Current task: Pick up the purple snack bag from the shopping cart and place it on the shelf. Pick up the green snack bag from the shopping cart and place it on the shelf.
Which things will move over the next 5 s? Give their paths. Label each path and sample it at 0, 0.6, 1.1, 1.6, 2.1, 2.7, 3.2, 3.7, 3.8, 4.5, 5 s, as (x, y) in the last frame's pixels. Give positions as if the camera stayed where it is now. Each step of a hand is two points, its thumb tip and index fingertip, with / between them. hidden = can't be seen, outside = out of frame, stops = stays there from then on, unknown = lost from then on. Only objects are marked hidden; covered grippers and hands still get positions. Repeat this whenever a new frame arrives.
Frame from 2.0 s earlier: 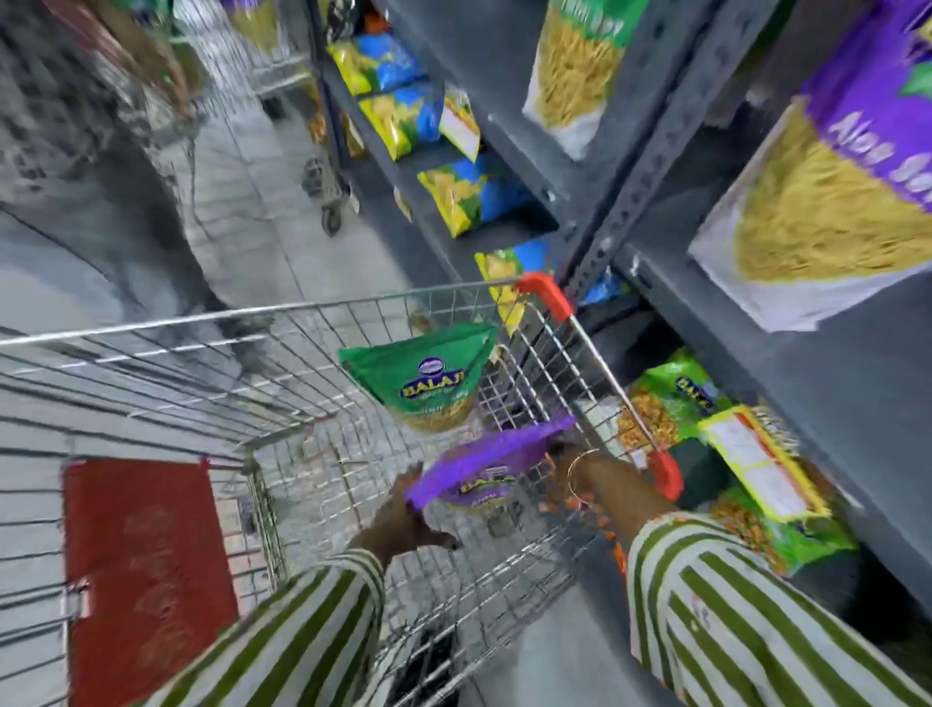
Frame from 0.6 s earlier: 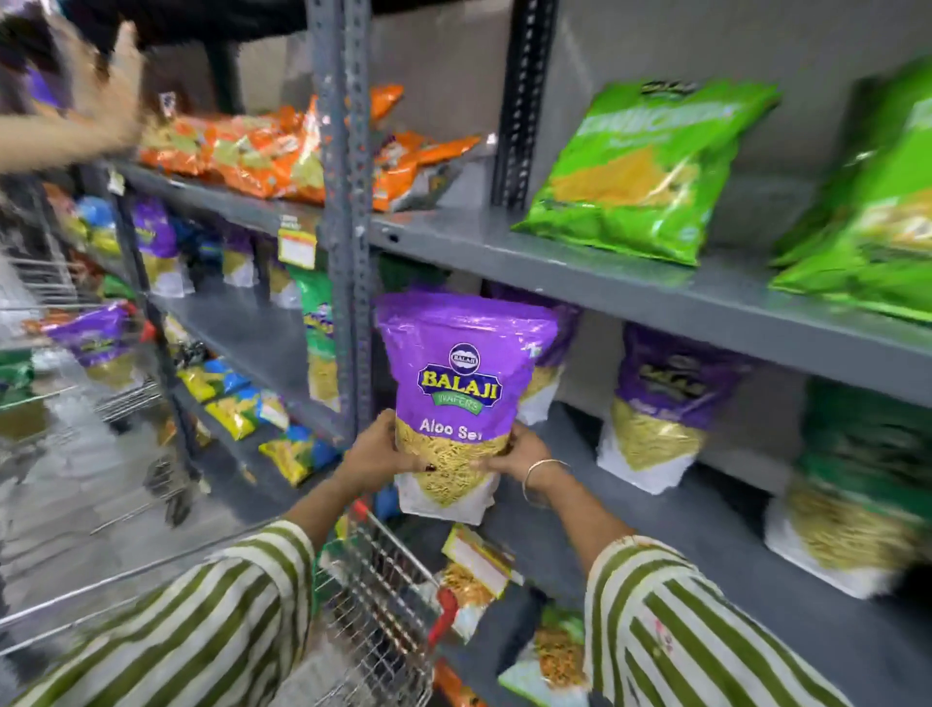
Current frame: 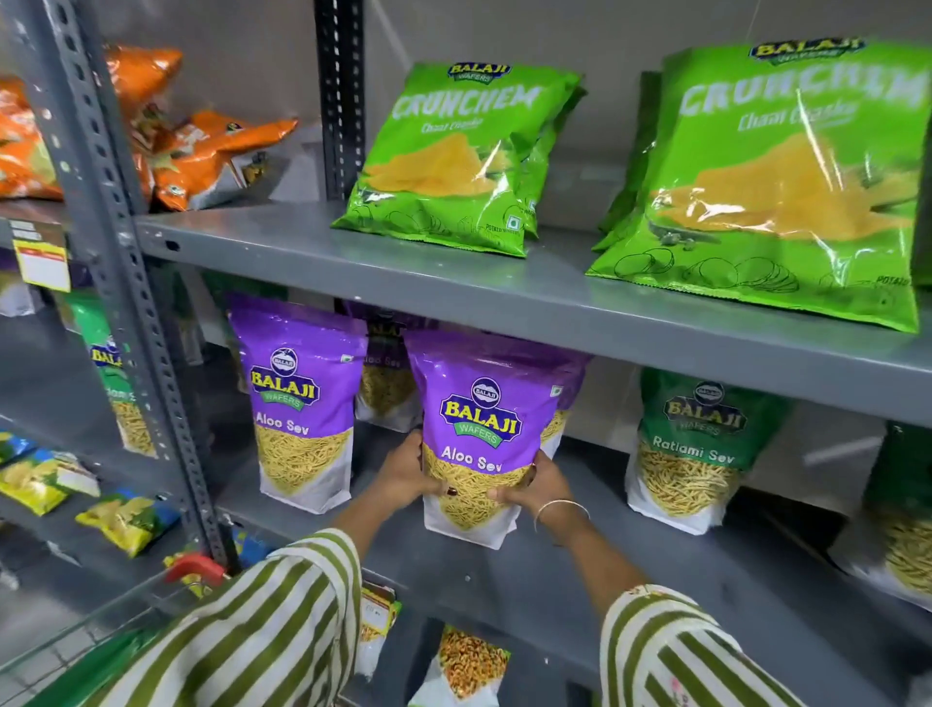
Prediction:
green Balaji Ratlami Sev bag: (58, 673) (58, 673) (58, 673) outside outside (291, 518) (674, 511) (693, 508) (693, 505) (763, 551) (763, 544)
left hand: (448, 497)/(431, 448) (400, 512)/(384, 472) outside outside outside (287, 614)/(272, 560) (646, 580)/(608, 517) (639, 571)/(625, 522) (644, 580)/(627, 529) (693, 618)/(665, 579) (546, 522)/(500, 482)
right hand: (487, 505)/(507, 455) (489, 554)/(529, 548) (185, 643)/(224, 624) outside outside/(169, 684) (345, 603)/(366, 530) (670, 587)/(683, 534) (684, 589)/(705, 547) (682, 593)/(706, 548) (739, 649)/(759, 605) (645, 662)/(678, 682)

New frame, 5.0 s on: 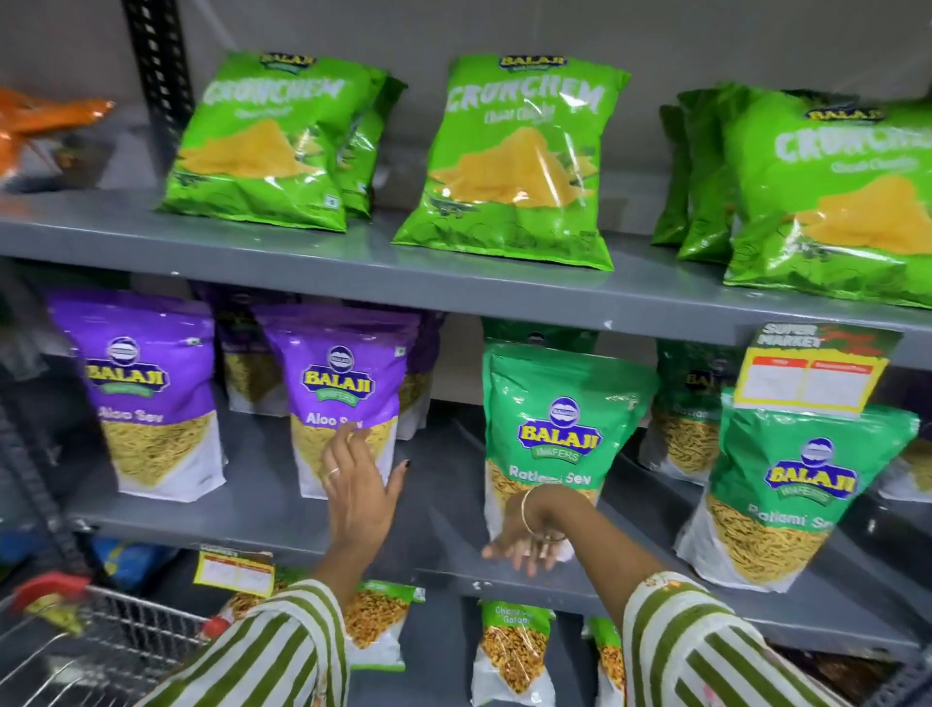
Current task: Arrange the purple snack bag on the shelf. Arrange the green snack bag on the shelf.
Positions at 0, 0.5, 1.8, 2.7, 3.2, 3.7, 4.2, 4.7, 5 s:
purple Balaji Aloo Sev bag: (342, 396) (349, 400) (341, 417) (351, 419) stops
left hand: (404, 463)/(362, 436) (324, 474)/(311, 445) (317, 482)/(312, 457) (417, 510)/(409, 506) (527, 527)/(502, 495) (540, 571)/(496, 543) (759, 560)/(720, 513) (750, 553)/(702, 508) (619, 574)/(612, 564)
right hand: (485, 554)/(514, 566) (353, 475)/(383, 442) (354, 431)/(366, 409) (506, 570)/(527, 587) (569, 539)/(584, 507) (625, 558)/(641, 555) (825, 581)/(842, 543) (783, 582)/(805, 557) (722, 624)/(732, 636)

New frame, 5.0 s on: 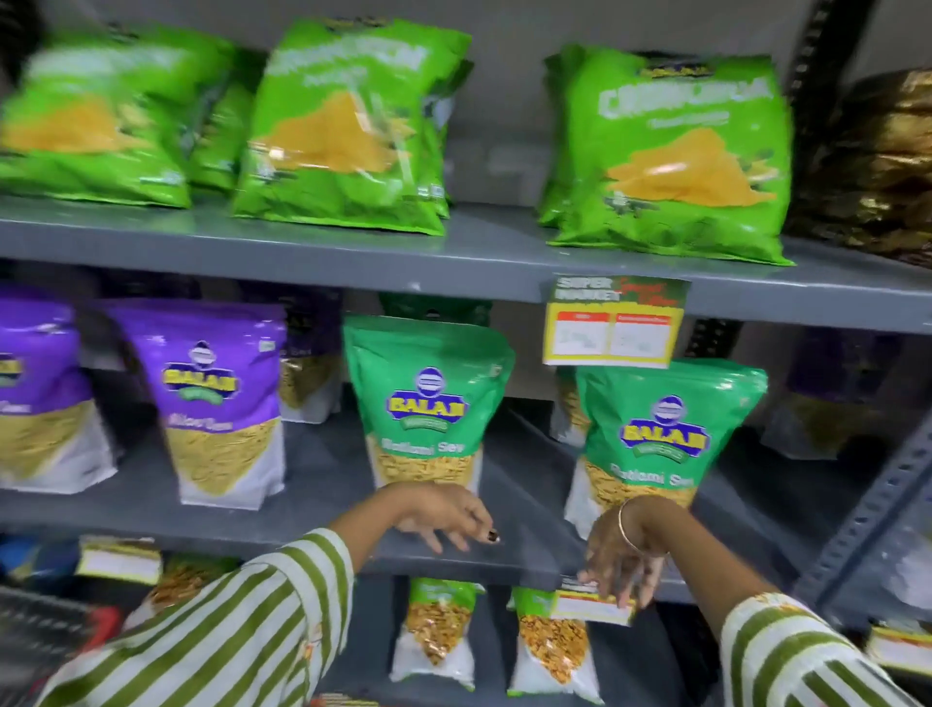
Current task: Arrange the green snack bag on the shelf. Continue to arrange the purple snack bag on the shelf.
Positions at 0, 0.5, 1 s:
purple Balaji Aloo Sev bag: (36, 394) (36, 394) (71, 378)
left hand: (486, 538)/(489, 530) (27, 476)/(14, 479) (39, 441)/(25, 423)
right hand: (584, 581)/(590, 591) (50, 478)/(81, 457) (52, 445)/(109, 422)

